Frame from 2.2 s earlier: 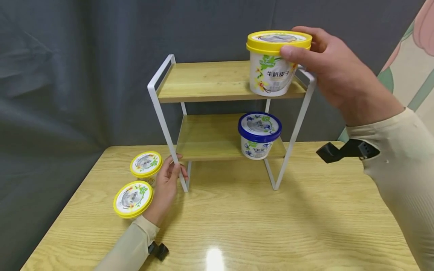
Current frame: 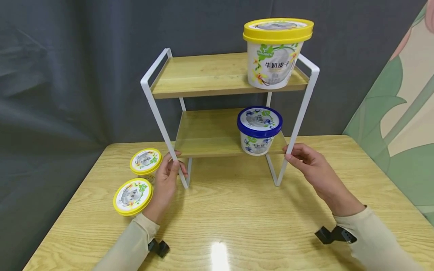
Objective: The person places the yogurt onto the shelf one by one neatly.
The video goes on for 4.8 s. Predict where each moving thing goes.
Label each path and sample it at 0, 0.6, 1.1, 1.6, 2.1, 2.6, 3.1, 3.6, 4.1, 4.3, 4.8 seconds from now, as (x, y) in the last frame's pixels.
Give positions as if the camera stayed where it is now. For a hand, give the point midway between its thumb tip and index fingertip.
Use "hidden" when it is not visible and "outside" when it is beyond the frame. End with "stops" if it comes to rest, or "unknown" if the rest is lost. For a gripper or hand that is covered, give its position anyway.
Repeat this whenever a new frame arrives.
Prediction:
yellow-lidded yogurt tub: (134, 199) (134, 199) (134, 199) (134, 199) (134, 199) (134, 199) (134, 199) (134, 201) (140, 202) (149, 203) (184, 200)
left hand: (184, 156) (184, 155) (184, 155) (185, 155) (185, 155) (185, 154) (168, 155) (145, 180) (147, 197) (156, 197) (191, 195)

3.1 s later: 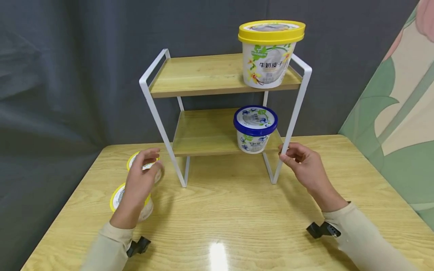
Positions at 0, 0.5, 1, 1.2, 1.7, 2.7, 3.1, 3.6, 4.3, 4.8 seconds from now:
yellow-lidded yogurt tub: (132, 202) (132, 201) (138, 202) (147, 203) (182, 200) (204, 195) (202, 193) (203, 193) (207, 192) (208, 191)
left hand: (165, 155) (143, 180) (145, 197) (154, 197) (189, 195) (210, 190) (202, 187) (204, 190) (206, 189) (208, 189)

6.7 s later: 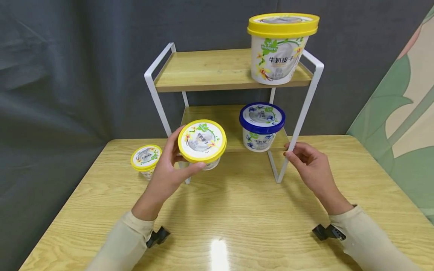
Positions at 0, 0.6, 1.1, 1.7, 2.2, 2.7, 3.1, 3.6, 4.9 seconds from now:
yellow-lidded yogurt tub: (203, 145) (204, 142) (207, 135) (209, 129) stops
left hand: (199, 143) (201, 141) (205, 130) (206, 122) (204, 122) (203, 124) (204, 124) (201, 133) (160, 152)

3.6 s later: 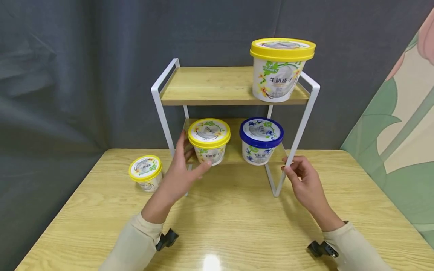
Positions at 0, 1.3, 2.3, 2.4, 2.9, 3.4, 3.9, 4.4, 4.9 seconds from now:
yellow-lidded yogurt tub: (147, 172) (149, 173) (150, 174) (150, 175) (153, 180) (159, 187) (168, 199) (176, 205) (193, 207)
left hand: (202, 144) (159, 161) (152, 167) (153, 168) (157, 173) (165, 182) (173, 198) (181, 204) (199, 206)

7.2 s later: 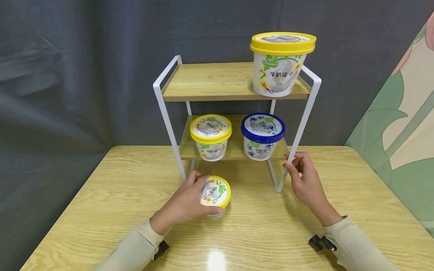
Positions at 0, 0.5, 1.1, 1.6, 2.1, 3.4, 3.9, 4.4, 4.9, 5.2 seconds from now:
yellow-lidded yogurt tub: (214, 196) (215, 196) (214, 196) (214, 196) (214, 196) (201, 174) (189, 135) (194, 71) (208, 68) (210, 66)
left hand: (222, 192) (221, 192) (213, 193) (216, 192) (216, 192) (201, 168) (183, 128) (184, 61) (205, 50) (201, 48)

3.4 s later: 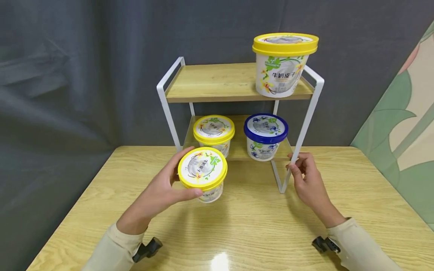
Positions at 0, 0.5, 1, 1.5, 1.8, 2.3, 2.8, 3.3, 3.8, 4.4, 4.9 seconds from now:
yellow-lidded yogurt tub: (204, 174) (192, 135) (197, 73) (211, 69) stops
left hand: (203, 168) (186, 129) (186, 63) (208, 52) (204, 50) (204, 49) (195, 51) (172, 118) (189, 164) (190, 169) (186, 171)

